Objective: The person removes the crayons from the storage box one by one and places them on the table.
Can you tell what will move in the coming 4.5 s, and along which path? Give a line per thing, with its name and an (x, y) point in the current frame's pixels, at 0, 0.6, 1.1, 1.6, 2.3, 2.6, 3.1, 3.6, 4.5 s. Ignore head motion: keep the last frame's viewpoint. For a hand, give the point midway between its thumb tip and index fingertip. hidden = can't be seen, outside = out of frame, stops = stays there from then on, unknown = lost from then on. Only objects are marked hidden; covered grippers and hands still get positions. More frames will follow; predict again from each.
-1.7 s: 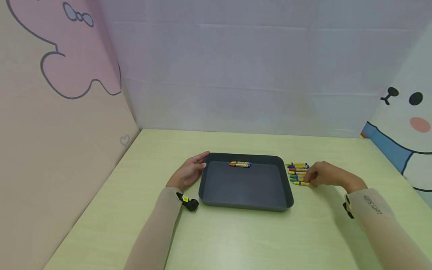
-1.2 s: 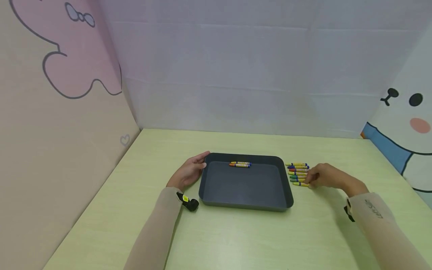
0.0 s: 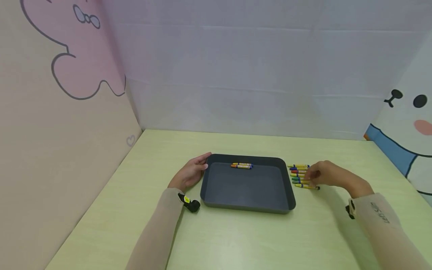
right hand: (307, 183) (293, 168) (274, 160) (258, 156) (245, 162) (244, 164) (244, 167) (242, 169) (242, 170)

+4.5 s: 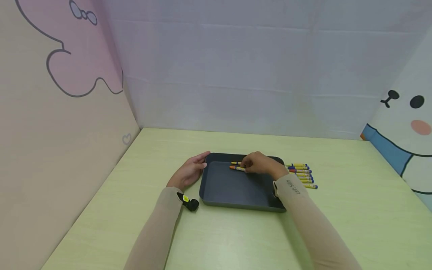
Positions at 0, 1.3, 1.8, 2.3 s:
orange crayon: (240, 169) (250, 165) (263, 168) (275, 170)
right hand: (241, 169) (253, 167) (266, 169) (278, 172)

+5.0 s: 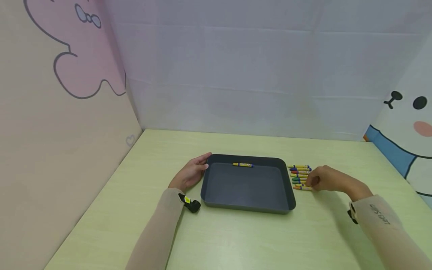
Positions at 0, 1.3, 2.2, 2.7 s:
right hand: (309, 189) (308, 189) (293, 173) (275, 164)

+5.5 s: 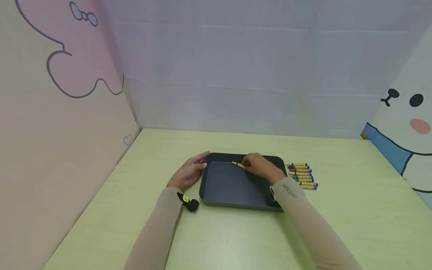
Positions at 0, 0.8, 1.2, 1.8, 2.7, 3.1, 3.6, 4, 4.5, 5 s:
yellow crayon: (241, 166) (241, 169) (242, 169) (247, 168) (273, 168) (282, 170) (294, 172) (301, 176) (305, 186) (306, 191)
right hand: (241, 167) (242, 170) (243, 170) (249, 168) (276, 170) (284, 171) (295, 173) (303, 177) (309, 188) (310, 192)

